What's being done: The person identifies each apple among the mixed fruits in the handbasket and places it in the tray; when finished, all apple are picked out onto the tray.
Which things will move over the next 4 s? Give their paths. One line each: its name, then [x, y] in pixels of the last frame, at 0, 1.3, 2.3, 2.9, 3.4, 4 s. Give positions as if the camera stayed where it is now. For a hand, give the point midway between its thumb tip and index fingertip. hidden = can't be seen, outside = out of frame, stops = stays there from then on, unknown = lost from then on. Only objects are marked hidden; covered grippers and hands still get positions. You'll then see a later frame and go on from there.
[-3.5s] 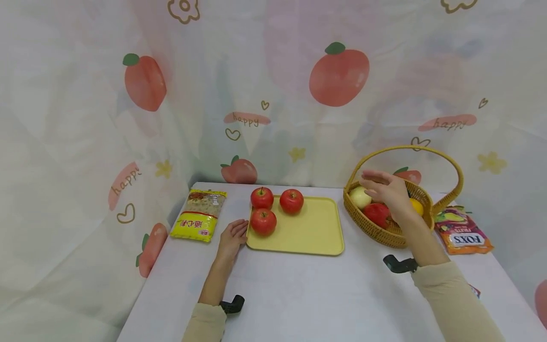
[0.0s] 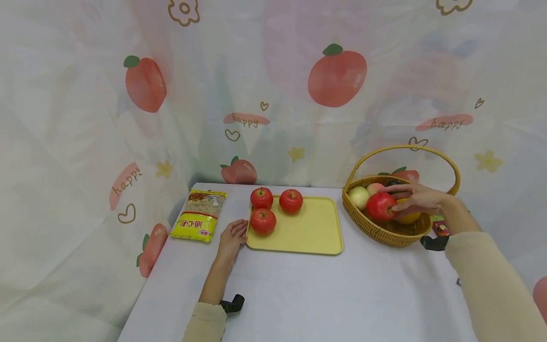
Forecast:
red apple: [381, 206] [355, 200] [324, 207] [311, 211] [301, 216] [297, 220]
right hand: [395, 200] [373, 194] [342, 199] [328, 204] [317, 209] [312, 213]

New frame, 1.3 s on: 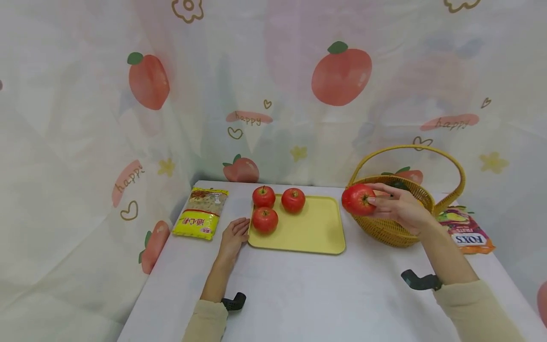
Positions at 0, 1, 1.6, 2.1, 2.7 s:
red apple: [358, 199] [327, 207] [314, 211] [304, 215] [300, 220]
right hand: [377, 194] [345, 199] [331, 203] [320, 208] [314, 213]

